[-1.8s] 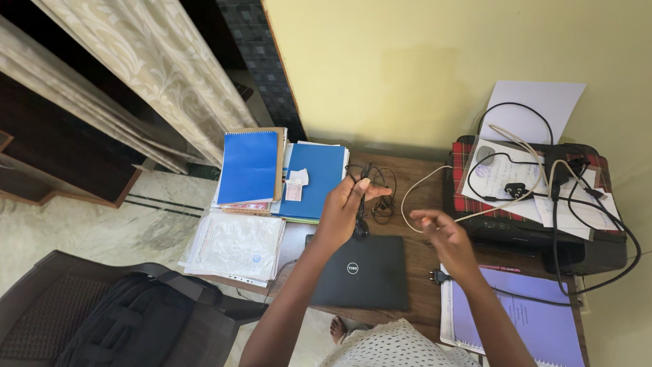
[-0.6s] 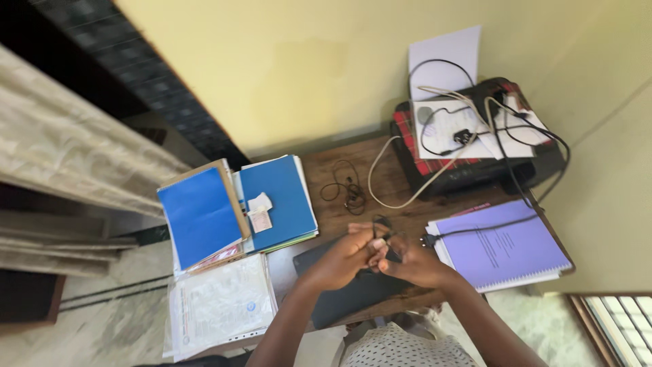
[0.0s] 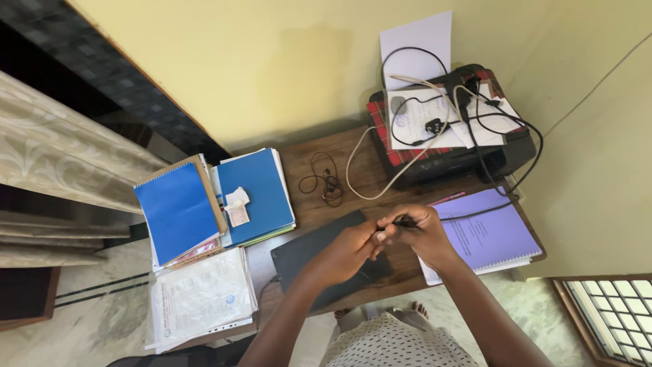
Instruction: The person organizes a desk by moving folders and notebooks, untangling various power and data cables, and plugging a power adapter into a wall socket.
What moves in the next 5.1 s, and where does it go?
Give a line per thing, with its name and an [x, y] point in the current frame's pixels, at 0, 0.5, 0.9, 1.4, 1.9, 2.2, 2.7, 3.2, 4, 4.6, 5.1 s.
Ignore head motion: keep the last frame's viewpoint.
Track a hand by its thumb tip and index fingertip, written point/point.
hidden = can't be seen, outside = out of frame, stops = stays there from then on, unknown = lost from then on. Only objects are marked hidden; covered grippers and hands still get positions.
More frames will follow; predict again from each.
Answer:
black wired mouse with cable: [395, 225] [417, 231] [396, 228] [392, 244] [393, 239] [394, 251] [394, 264] [391, 268] [347, 221] [281, 265] [292, 212]
dark wooden desk drawer: hidden hidden hidden [447, 273] [463, 287] [469, 295] [477, 307] [477, 307] hidden hidden hidden
left hand: [383, 235]/[389, 234] [402, 230]/[410, 216] [385, 229]/[382, 226] [380, 236]/[377, 231] [381, 237]/[378, 235] [383, 243]/[380, 241] [379, 265]/[376, 259] [384, 256]/[386, 257] [333, 229]/[329, 186] [287, 224]/[287, 189] [284, 202]/[293, 210]
right hand: [387, 232]/[386, 227] [490, 256]/[484, 243] [442, 279]/[439, 256] [452, 297]/[446, 274] [467, 310]/[466, 302] [466, 307]/[471, 308] [465, 267]/[473, 269] [455, 300]/[456, 296] [353, 214]/[352, 225] [307, 219]/[302, 223] [292, 226]/[299, 204]

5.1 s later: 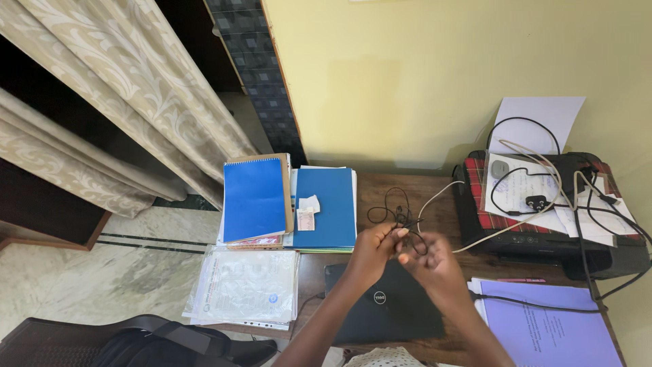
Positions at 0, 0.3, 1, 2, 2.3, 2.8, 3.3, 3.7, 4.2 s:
black wired mouse with cable: [405, 244] [418, 255] hidden [438, 296] [455, 296] [463, 291] [465, 304] [462, 291] [459, 294]
left hand: [404, 232]/[406, 242] [428, 245]/[433, 253] [452, 240]/[454, 253] [464, 246]/[475, 253] [468, 236]/[473, 258] [466, 228]/[481, 238] [463, 226]/[473, 228] [465, 227]/[475, 234] [459, 225]/[469, 229]
right hand: [404, 256]/[411, 239] [433, 261]/[424, 230] [476, 258]/[459, 229] [486, 257]/[482, 255] [496, 266]/[487, 259] [490, 257]/[488, 251] [497, 243]/[496, 227] [497, 225]/[487, 215] [477, 241]/[471, 229]

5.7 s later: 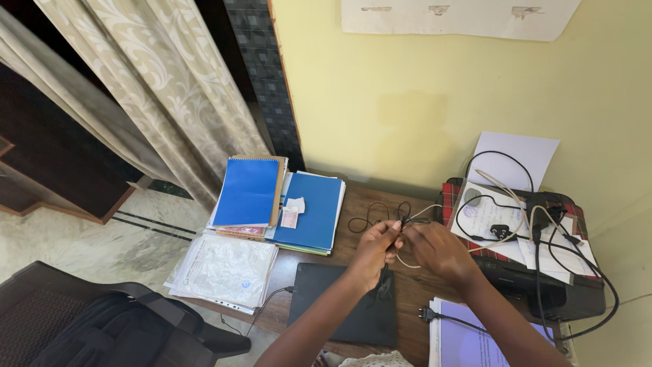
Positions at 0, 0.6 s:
black wired mouse with cable: [384, 280] [373, 265]
right hand: [415, 244]/[408, 228] [405, 236]/[402, 232]

